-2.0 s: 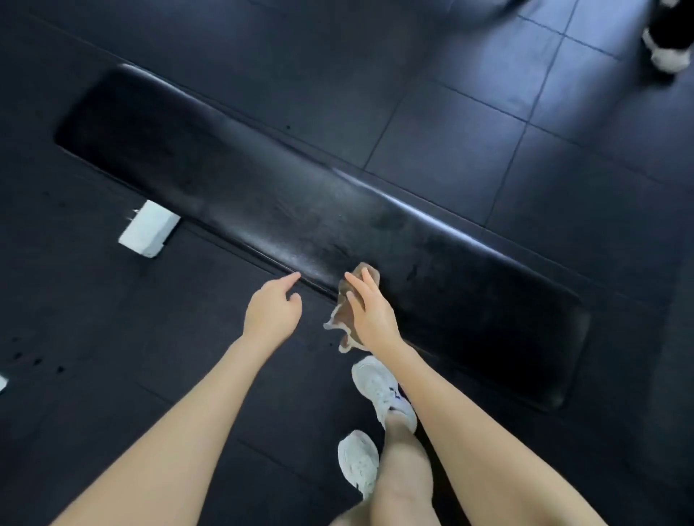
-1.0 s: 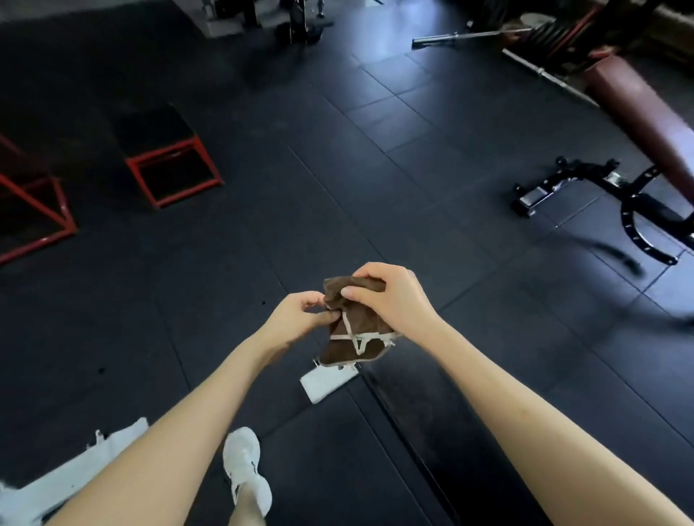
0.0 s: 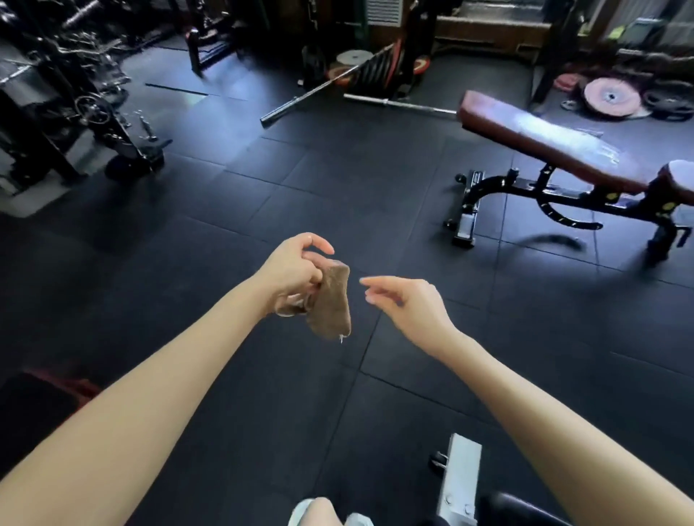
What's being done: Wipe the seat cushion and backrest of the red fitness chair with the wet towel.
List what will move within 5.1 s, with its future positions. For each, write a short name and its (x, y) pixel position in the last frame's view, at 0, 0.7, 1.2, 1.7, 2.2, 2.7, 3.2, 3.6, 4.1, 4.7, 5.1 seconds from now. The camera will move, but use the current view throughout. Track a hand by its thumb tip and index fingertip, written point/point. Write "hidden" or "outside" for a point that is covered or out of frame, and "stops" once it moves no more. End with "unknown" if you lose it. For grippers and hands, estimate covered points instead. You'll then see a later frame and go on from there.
brown towel with white trim: (326, 299) (491, 114) (562, 101) (561, 94) (525, 102) (513, 112) (507, 118) (477, 112) (479, 108) (478, 101) (514, 111)
left hand: (308, 280)/(332, 256) (475, 91)/(496, 83) (539, 93)/(551, 86) (538, 98)/(547, 91) (514, 106)/(514, 100) (490, 115)/(489, 109) (475, 117)/(466, 114) (466, 113)/(456, 118) (479, 101)/(470, 102) (486, 116)/(475, 111) (488, 113)/(479, 109)
right hand: (367, 297)/(358, 280) (513, 126)/(513, 122) (579, 99)/(579, 97) (572, 90)/(571, 86) (526, 96)/(522, 94) (505, 117)/(496, 114) (501, 127)/(493, 122) (473, 118)/(465, 114) (474, 110)/(466, 106) (471, 95)/(465, 92) (510, 108)/(502, 104)

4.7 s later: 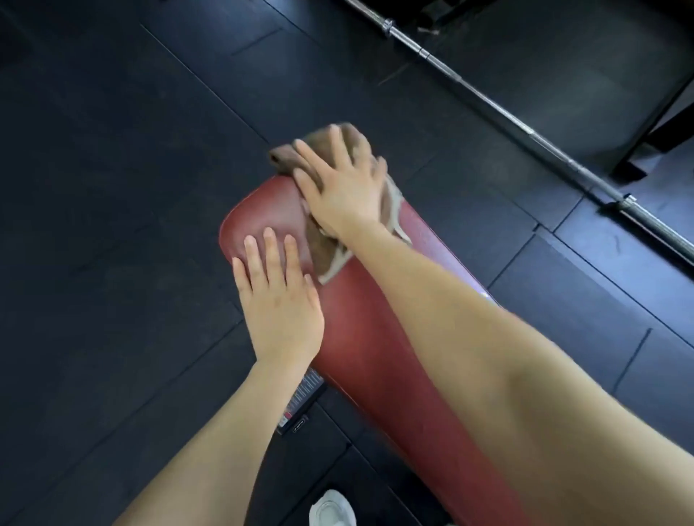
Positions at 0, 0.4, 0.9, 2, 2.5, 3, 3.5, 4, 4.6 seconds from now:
brown towel with white trim: (334, 195) (444, 277) (552, 438) outside (555, 493) (606, 505) (634, 495) (633, 471) outside
left hand: (301, 278)/(282, 241) (307, 277)/(289, 243) (363, 391)/(385, 344) (404, 429)/(400, 386) (469, 457)/(477, 416) (502, 452)/(487, 414) (507, 435)/(494, 399) stops
right hand: (304, 169)/(303, 143) (430, 264)/(421, 233) (520, 444)/(504, 406) outside/(483, 503) (520, 494)/(510, 453) (569, 485)/(560, 447) (611, 465)/(606, 433) (604, 461)/(596, 430) outside

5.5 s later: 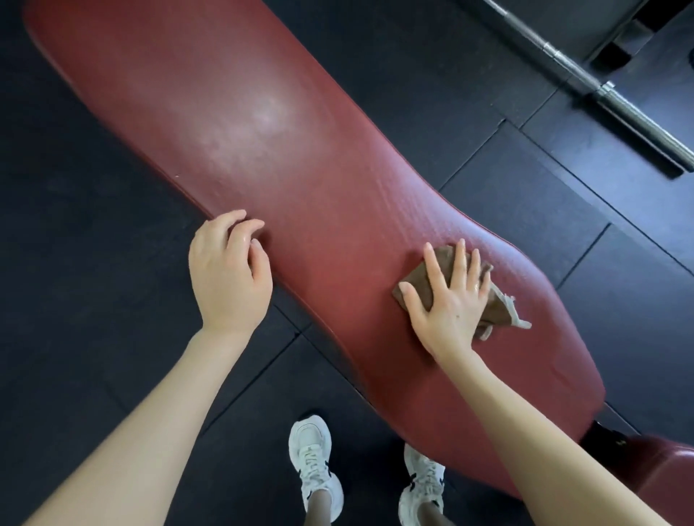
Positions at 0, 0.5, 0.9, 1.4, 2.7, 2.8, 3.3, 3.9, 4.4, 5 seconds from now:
brown towel with white trim: (455, 291) (254, 157) (338, 270) (458, 334) (576, 409) (583, 405) (578, 366) (501, 442) (577, 497) (495, 488)
left hand: (248, 239)/(255, 223) (128, 209)/(140, 181) (177, 207)/(193, 182) (402, 296)/(418, 282) (493, 371)/(506, 331) (489, 366)/(503, 331) (490, 356)/(501, 310) (494, 356)/(507, 314) (488, 351)/(496, 320) (481, 356)/(486, 335)
right hand: (406, 278)/(426, 248) (176, 169)/(186, 123) (292, 291)/(306, 244) (415, 341)/(421, 306) (551, 402)/(572, 381) (569, 376)/(590, 365) (562, 371)/(565, 347) (461, 440)/(472, 417) (552, 501)/(575, 476) (470, 503)/(481, 462)

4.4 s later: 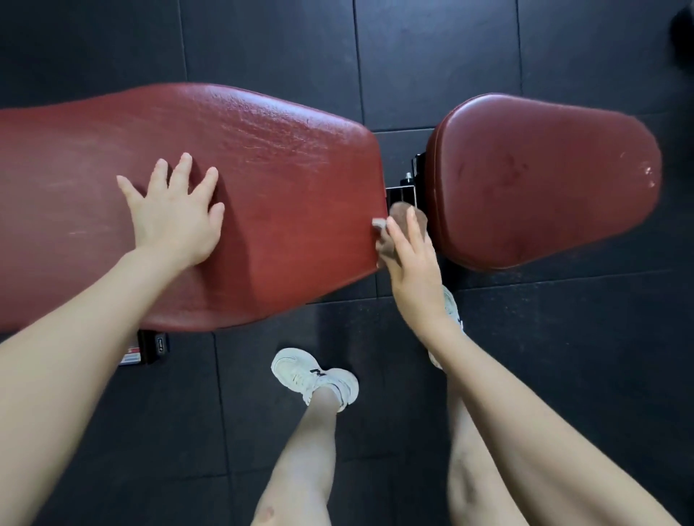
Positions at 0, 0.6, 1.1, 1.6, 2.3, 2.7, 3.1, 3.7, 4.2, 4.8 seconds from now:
brown towel with white trim: (400, 231) (307, 294) (300, 239) (263, 217) (525, 216) (518, 202) (477, 139) (447, 181) (454, 152) (554, 116)
left hand: (219, 200)/(209, 167) (207, 211)/(208, 188) (248, 261)/(250, 246) (209, 309)/(198, 281) (379, 290)/(386, 261) (432, 238)/(435, 213) (419, 232)/(420, 198) (417, 229)/(416, 195) (444, 205)/(435, 185) (514, 189)/(466, 159)
right hand: (388, 252)/(387, 218) (289, 325)/(282, 287) (311, 242)/(311, 207) (241, 237)/(245, 226) (514, 230)/(503, 212) (501, 226)/(491, 205) (462, 150)/(452, 132) (445, 207)/(430, 188) (458, 170)/(437, 150) (537, 129)/(526, 116)

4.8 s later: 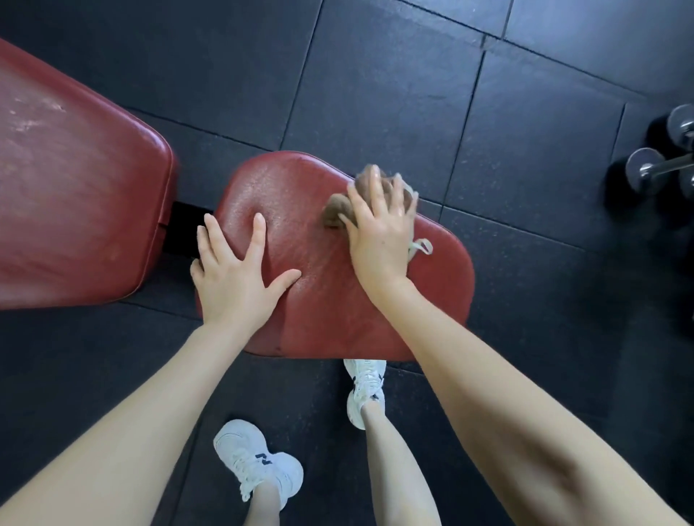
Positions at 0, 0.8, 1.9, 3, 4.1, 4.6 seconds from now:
brown towel with white trim: (374, 206) (410, 315) (205, 258) (407, 222) outside hidden
left hand: (297, 269)/(256, 215) (177, 285)/(175, 258) (108, 324)/(115, 287) (282, 241)/(257, 208) outside unknown
right hand: (345, 212)/(352, 194) (394, 321)/(391, 301) (205, 280)/(196, 265) (406, 227)/(396, 200) outside unknown

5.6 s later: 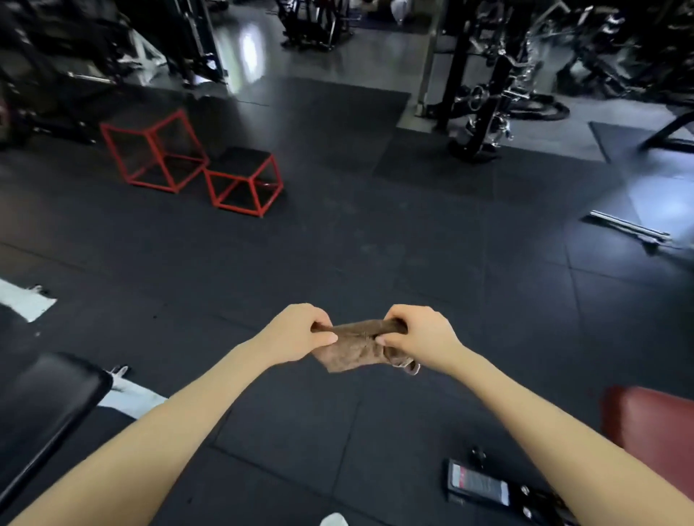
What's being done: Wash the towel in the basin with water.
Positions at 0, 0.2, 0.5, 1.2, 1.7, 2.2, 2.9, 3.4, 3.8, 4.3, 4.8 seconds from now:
brown towel with white trim: (361, 346) (314, 269) (257, 186) (104, 121) (28, 78) outside outside outside outside outside outside
left hand: (337, 333)/(334, 333) (285, 253)/(282, 258) (237, 173)/(232, 182) (92, 117)/(97, 108) (32, 86)/(26, 79) outside outside outside outside outside outside
right hand: (376, 337)/(387, 332) (322, 252)/(330, 249) (263, 171)/(273, 173) (103, 113)/(102, 110) (23, 65)/(19, 67) outside outside outside outside outside outside

